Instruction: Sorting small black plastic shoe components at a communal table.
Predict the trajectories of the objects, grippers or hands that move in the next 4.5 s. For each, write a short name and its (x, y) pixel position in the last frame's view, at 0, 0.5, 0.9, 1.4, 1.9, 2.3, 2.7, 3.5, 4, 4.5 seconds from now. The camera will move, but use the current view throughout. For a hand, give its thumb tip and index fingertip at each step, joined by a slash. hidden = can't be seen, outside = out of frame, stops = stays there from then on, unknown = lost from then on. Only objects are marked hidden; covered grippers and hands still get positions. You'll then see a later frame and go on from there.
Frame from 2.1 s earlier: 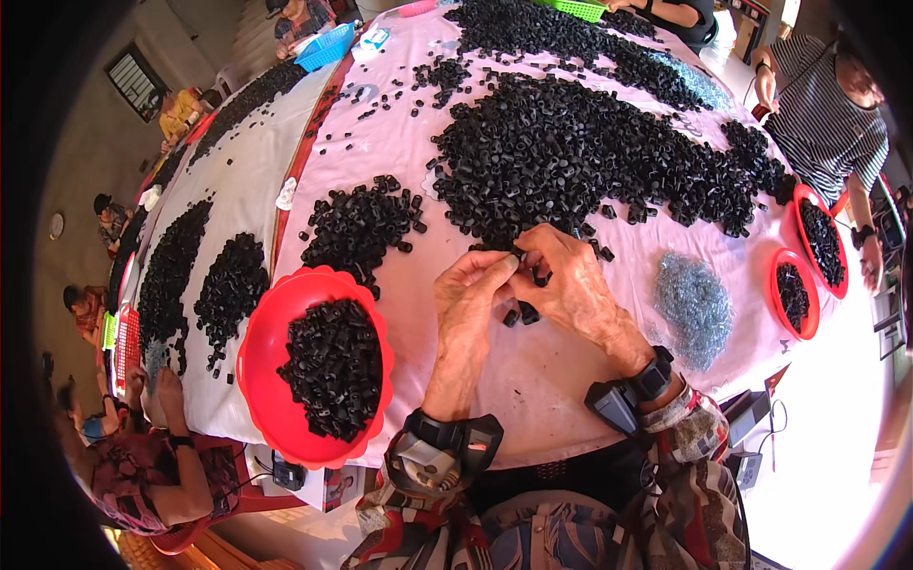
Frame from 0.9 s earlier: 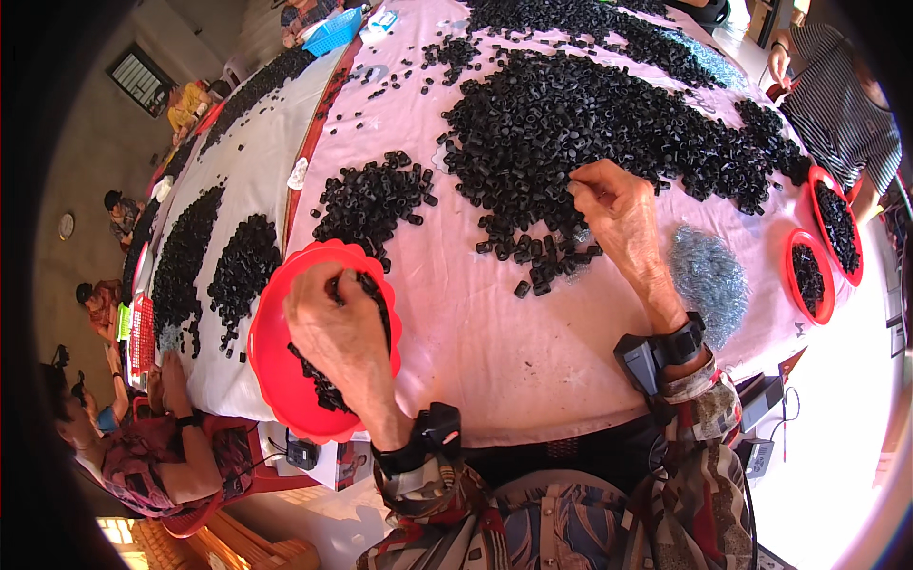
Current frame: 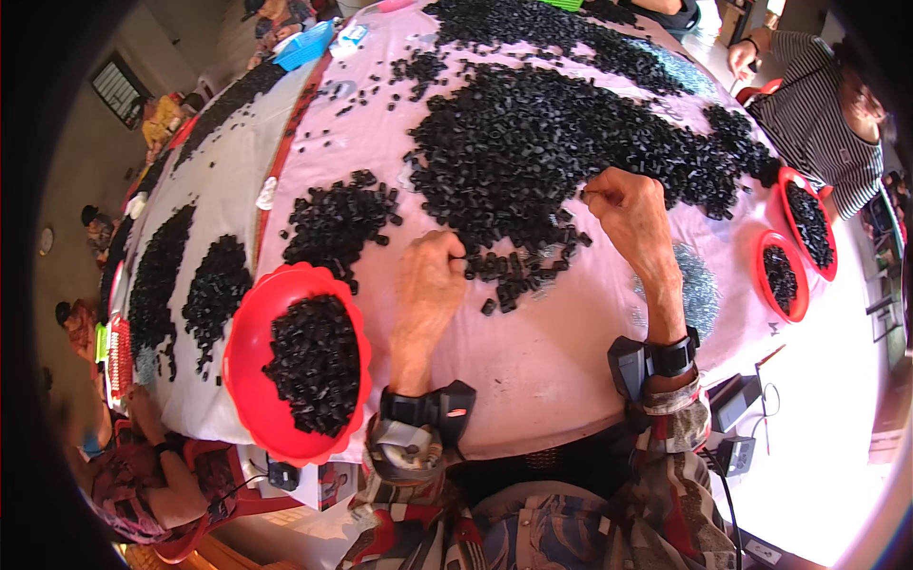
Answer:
small black plastic shoe component: hidden (480, 234) (490, 235) (504, 242) (506, 239) (509, 239) (504, 240) (503, 238) (443, 219) (439, 218)
left hand: (446, 259)/(454, 249) (475, 247)/(481, 225) (484, 249)/(489, 224) (499, 253)/(505, 229) (503, 250)/(504, 232) (500, 249)/(498, 235) (496, 245)/(494, 234) (497, 244)/(494, 237) (440, 227)/(435, 208) (436, 222)/(435, 211)
right hand: (599, 200)/(592, 194) (617, 201)/(611, 194) (585, 217)/(572, 205) (595, 226)/(585, 216) (607, 221)/(606, 215) (521, 220)/(518, 215) (511, 228)/(510, 225) (507, 229)/(511, 228) (510, 243)/(497, 234) (523, 231)/(501, 214)

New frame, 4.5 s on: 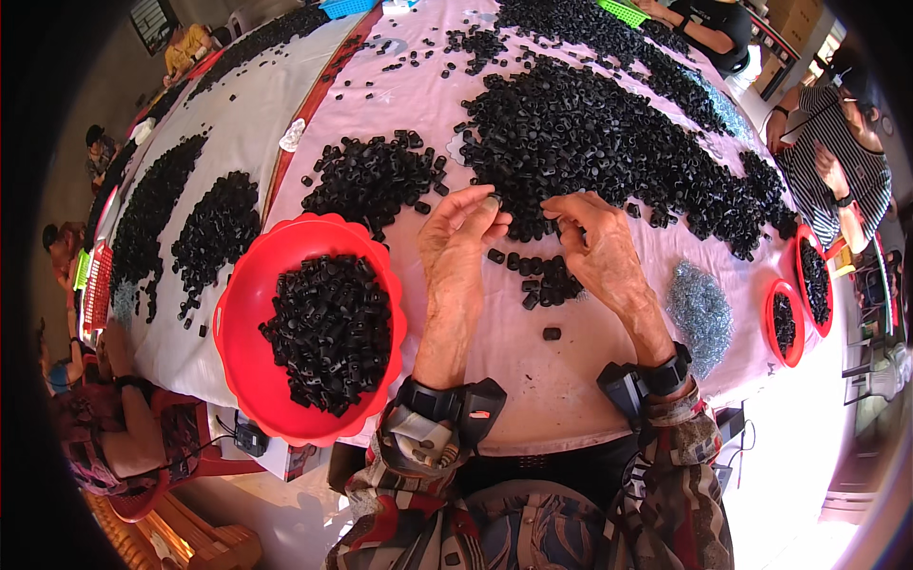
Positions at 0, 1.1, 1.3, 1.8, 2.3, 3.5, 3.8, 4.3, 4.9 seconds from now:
small black plastic shoe component: (494, 199) (518, 211) (526, 213) (539, 222) (549, 226) (546, 226) (544, 225) (544, 226) (543, 235)
left hand: (491, 202)/(490, 191) (515, 217)/(516, 200) (521, 221)/(521, 203) (535, 230)/(534, 215) (541, 234)/(539, 220) (539, 234)/(539, 220) (534, 232)/(535, 220) (532, 229)/(535, 226) (533, 231)/(536, 228)
right hand: (573, 230)/(554, 209) (558, 227)/(551, 214) (565, 222)/(556, 203) (569, 217)/(565, 205) (568, 223)/(565, 214) (558, 229)/(555, 220) (556, 226)/(551, 215) (544, 245)/(557, 225) (546, 252)/(561, 241)

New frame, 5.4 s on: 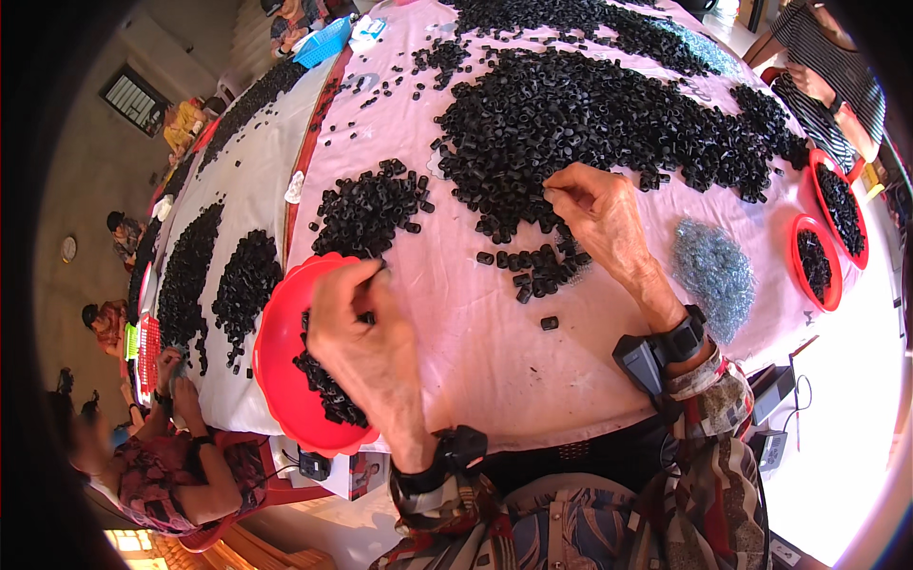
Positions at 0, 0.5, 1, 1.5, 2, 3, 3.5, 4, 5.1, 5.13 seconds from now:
small black plastic shoe component: (485, 258) (499, 248) (510, 241) (512, 223) stops
left hand: (378, 283)/(373, 268) (488, 225)/(486, 213) (503, 245)/(508, 232) (508, 231)/(506, 209) (501, 230)/(501, 218) unknown
right hand: (558, 195)/(555, 187) (566, 197)/(562, 191) (570, 198)/(565, 194) (578, 220)/(575, 215) (587, 247)/(580, 237) (617, 279)/(615, 271) (600, 244)/(591, 244) (526, 198)/(523, 194) (526, 218)/(523, 214) (525, 216)/(523, 212)

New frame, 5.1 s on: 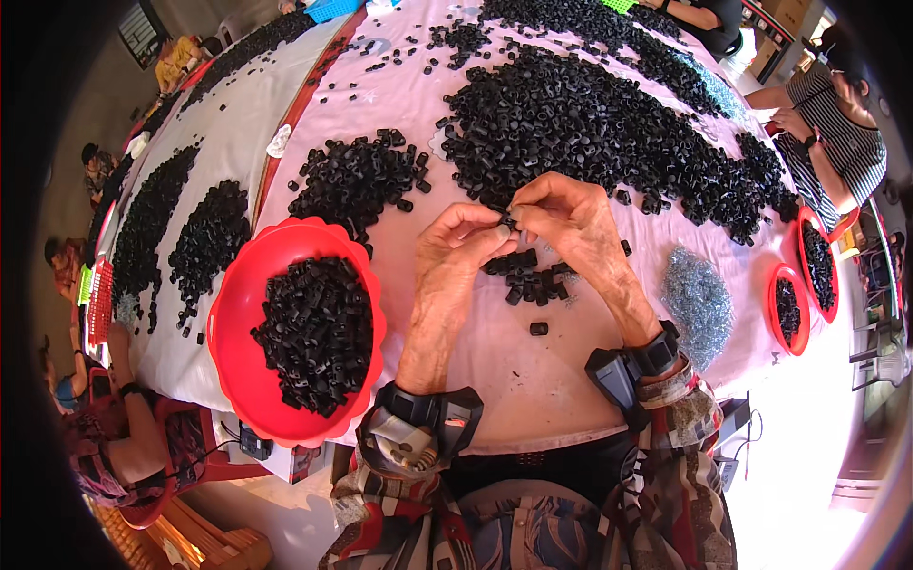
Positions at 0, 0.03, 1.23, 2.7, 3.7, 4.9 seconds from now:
small black plastic shoe component: (508, 222) (508, 220) (483, 206) (507, 219) (500, 221) (499, 222)
left hand: (502, 229)/(497, 219) (502, 228)/(497, 218) (475, 213)/(476, 200) (501, 226)/(499, 213) (486, 227)/(488, 221) (487, 222)/(490, 216)
right hand: (521, 215)/(518, 210) (521, 214)/(518, 209) (522, 232)/(522, 224) (514, 206)/(517, 210) (506, 241)/(514, 215) (505, 241)/(515, 221)

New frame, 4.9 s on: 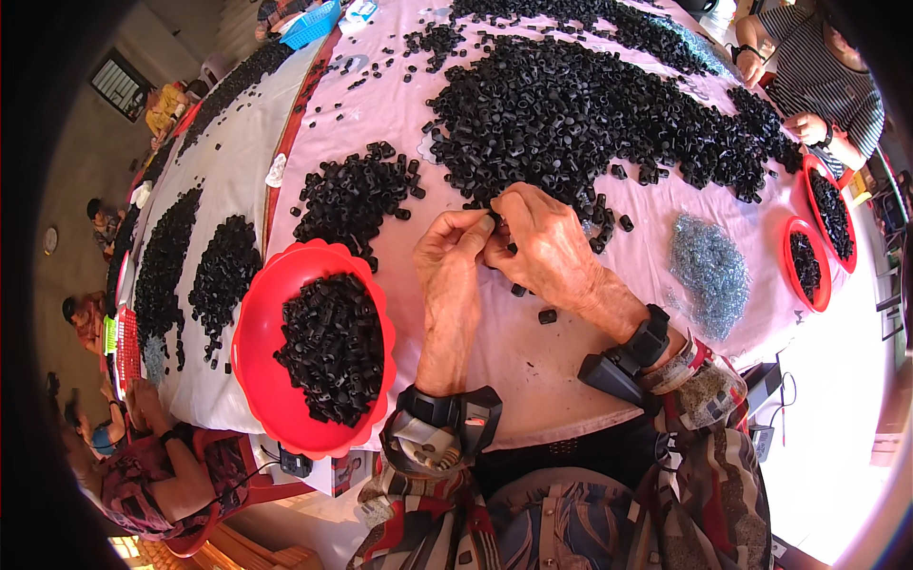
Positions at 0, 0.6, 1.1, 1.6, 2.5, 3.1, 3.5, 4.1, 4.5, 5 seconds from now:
right hand: (503, 237)/(509, 217) (503, 217)/(498, 203) (506, 204)/(504, 208) (514, 207)/(503, 197) (514, 212)/(504, 205) (515, 210)/(515, 203) (519, 209)/(517, 204) (513, 209)/(511, 205) (512, 213)/(507, 204) (500, 233)/(505, 206)

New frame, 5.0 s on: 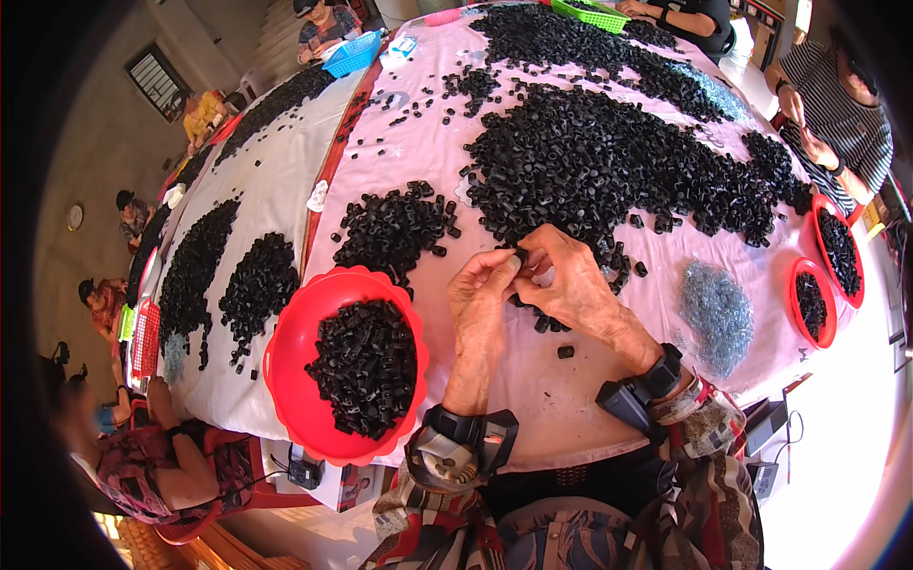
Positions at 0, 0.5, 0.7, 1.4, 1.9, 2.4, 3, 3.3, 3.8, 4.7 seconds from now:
left hand: (510, 262)/(514, 254) (517, 265)/(518, 260) (517, 266)/(520, 260) (514, 259)/(520, 257) (499, 258)/(495, 252) (307, 347)/(302, 343) (512, 283)/(509, 275) (505, 280)/(504, 272) (494, 276)/(491, 273) (492, 295)/(489, 288)
right hand: (524, 276)/(530, 252) (532, 276)/(536, 259) (533, 277)/(537, 264) (533, 270)/(537, 252) (511, 282)/(521, 247) (514, 265)/(527, 254) (690, 407)/(712, 386) (773, 548)/(794, 536) (780, 543)/(798, 531) (774, 532)/(788, 525)

